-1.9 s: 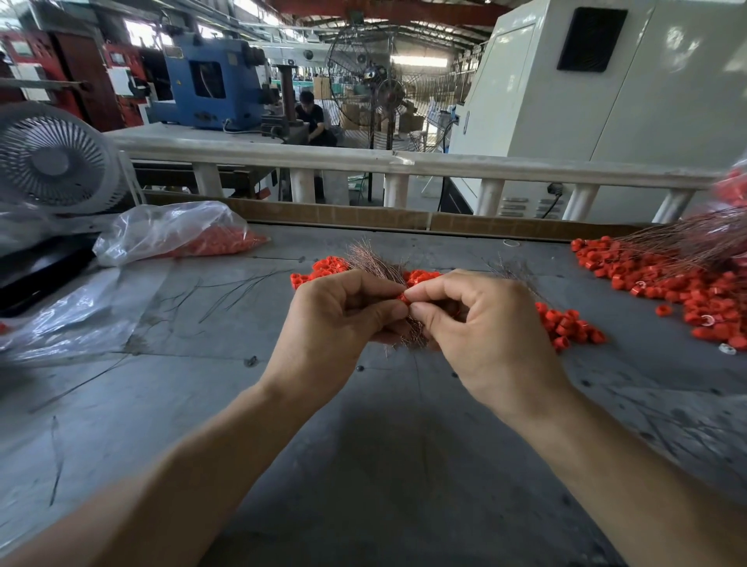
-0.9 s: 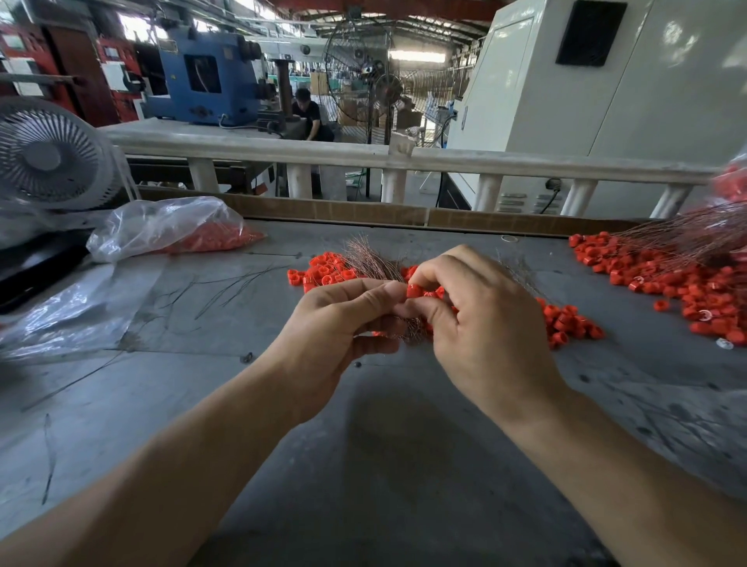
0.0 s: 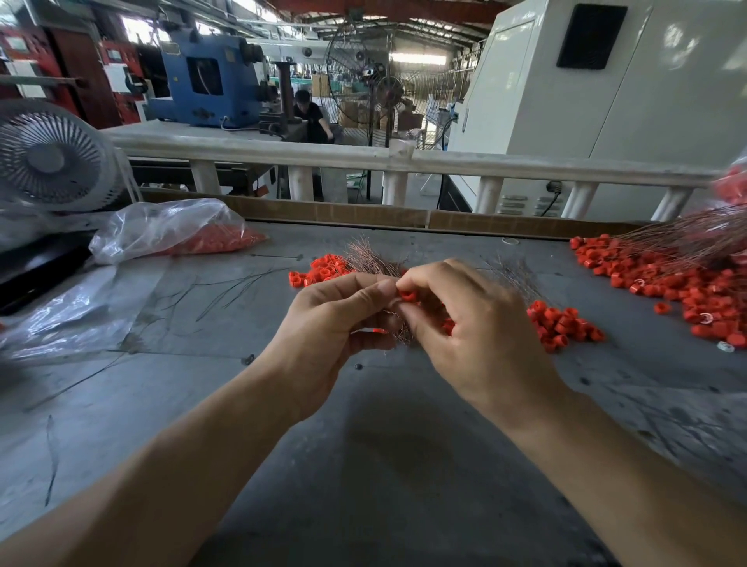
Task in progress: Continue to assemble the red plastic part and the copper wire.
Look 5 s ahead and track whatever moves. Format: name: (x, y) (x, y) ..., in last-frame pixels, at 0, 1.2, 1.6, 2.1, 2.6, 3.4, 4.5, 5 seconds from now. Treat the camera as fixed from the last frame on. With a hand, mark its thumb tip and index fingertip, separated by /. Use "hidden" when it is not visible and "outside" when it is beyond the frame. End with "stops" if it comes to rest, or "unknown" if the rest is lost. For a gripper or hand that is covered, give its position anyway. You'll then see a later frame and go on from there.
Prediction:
red plastic part with copper wire: (407, 296) (422, 300) (523, 297) hidden hidden hidden hidden hidden
thin copper wire: hidden hidden hidden hidden hidden (404, 296) (407, 321) (423, 319)
left hand: (389, 289)/(403, 293) (341, 278)/(351, 281) (343, 295)/(354, 297) (383, 318)/(365, 326) (395, 342)/(367, 347) (387, 329)/(405, 303) (400, 323)/(402, 320) (335, 274)/(334, 291)
right hand: (402, 302)/(404, 287) (417, 309)/(417, 294) (517, 298)/(522, 293) (474, 295)/(480, 287) (411, 326)/(404, 311) (419, 292)/(404, 292) (407, 320)/(410, 332) (430, 315)/(427, 325)

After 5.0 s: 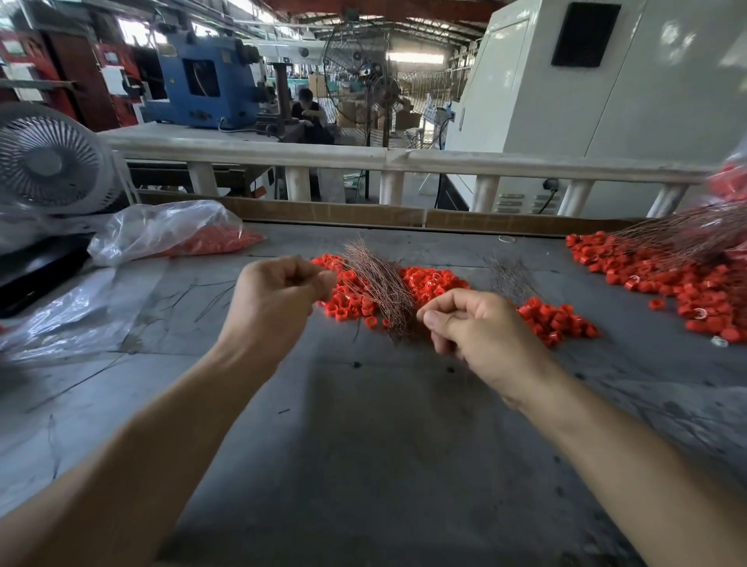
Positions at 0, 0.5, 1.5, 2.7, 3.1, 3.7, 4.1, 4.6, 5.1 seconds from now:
thin copper wire: (418, 318) (434, 342) (403, 302) (406, 302) (404, 299) (406, 301) (394, 312) (391, 330) (387, 349)
left hand: (331, 274)/(329, 291) (343, 313)/(343, 309) (378, 316)/(392, 291) (379, 317)/(395, 290) (382, 317)/(395, 289) (381, 311)/(397, 288) (381, 302)/(395, 287) (373, 301)/(381, 289) (378, 304)/(384, 293)
right hand: (425, 313)/(422, 324) (418, 314)/(415, 323) (408, 304)/(400, 307) (409, 303)/(401, 312) (409, 302)/(401, 308) (415, 298)/(402, 307) (405, 306)/(397, 302) (441, 322)/(443, 327) (430, 313)/(433, 317)

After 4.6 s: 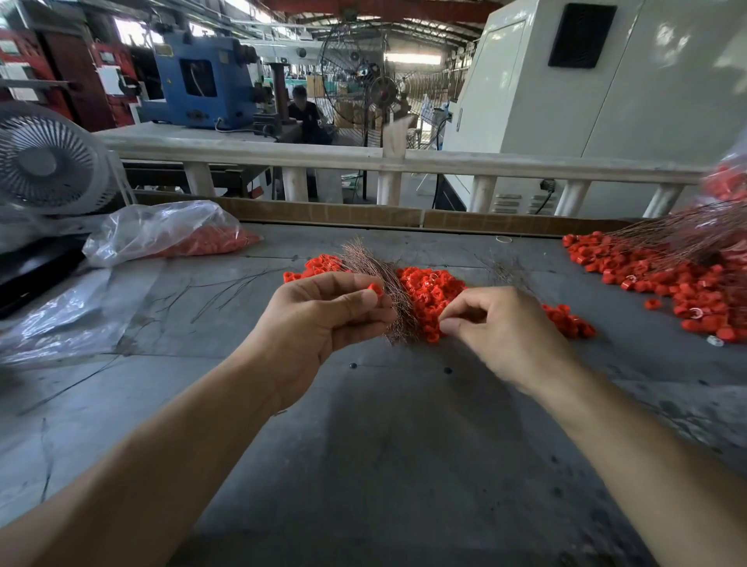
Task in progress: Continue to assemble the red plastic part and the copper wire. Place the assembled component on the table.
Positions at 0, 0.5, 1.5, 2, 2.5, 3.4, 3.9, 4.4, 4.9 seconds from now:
red plastic cap: (376, 289) (380, 296) (392, 298) (391, 295) (396, 296) (400, 304) (402, 306) (402, 291) (390, 310)
thin copper wire: (390, 331) (386, 349) hidden hidden hidden hidden hidden hidden (369, 308)
small red plastic insert: hidden (433, 309) (398, 298) (394, 294) hidden hidden hidden hidden hidden
left hand: (372, 301)/(380, 289) (377, 305)/(383, 294) (394, 309)/(397, 295) (388, 305)/(394, 295) (385, 297)/(402, 298) (388, 298)/(404, 309) (391, 306)/(399, 320) (385, 284)/(403, 306) (376, 288)/(386, 294)
right hand: (440, 323)/(442, 327) (429, 313)/(432, 317) (403, 306)/(397, 294) (400, 308)/(394, 293) (405, 302)/(400, 294) (400, 306)/(407, 302) (394, 309)/(409, 313) (396, 290)/(403, 286) (386, 316)/(383, 305)

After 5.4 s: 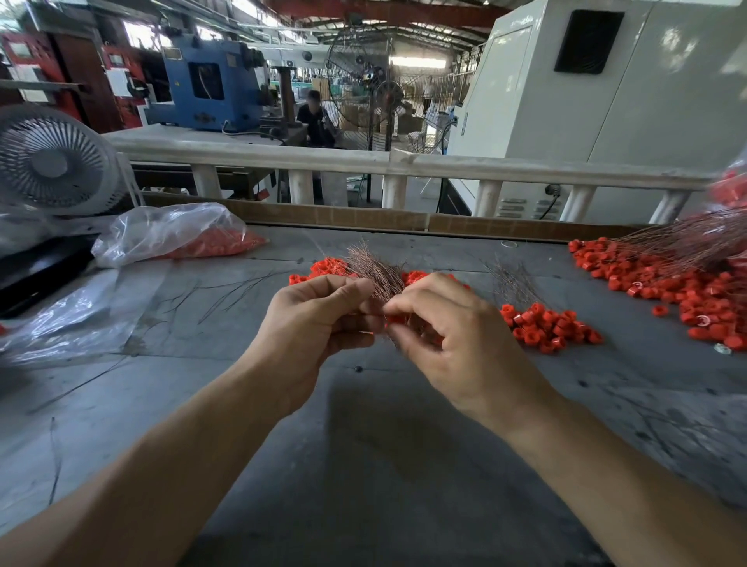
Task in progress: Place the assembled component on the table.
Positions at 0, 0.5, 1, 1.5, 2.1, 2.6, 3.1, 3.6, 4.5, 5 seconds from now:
thin copper wire: (373, 303) (373, 304) (380, 308) (378, 310) (387, 328) (376, 345) (370, 339) (388, 307) (364, 321) hidden
left hand: (372, 286)/(372, 296) (365, 288)/(363, 299) (375, 306)/(376, 293) (374, 303)/(375, 294) (393, 311)/(393, 308) (393, 320)/(391, 321) (386, 306)/(390, 314) (375, 293)/(378, 301) (314, 281)/(320, 284) (331, 279)/(336, 279)
right hand: (392, 324)/(385, 310) (389, 331)/(384, 319) (392, 328)/(385, 317) (387, 328)/(382, 314) (394, 323)/(395, 292) (393, 327)/(401, 328) (392, 319)/(395, 317) (402, 317)/(400, 312) (406, 333)/(402, 329) (487, 278)/(486, 275)

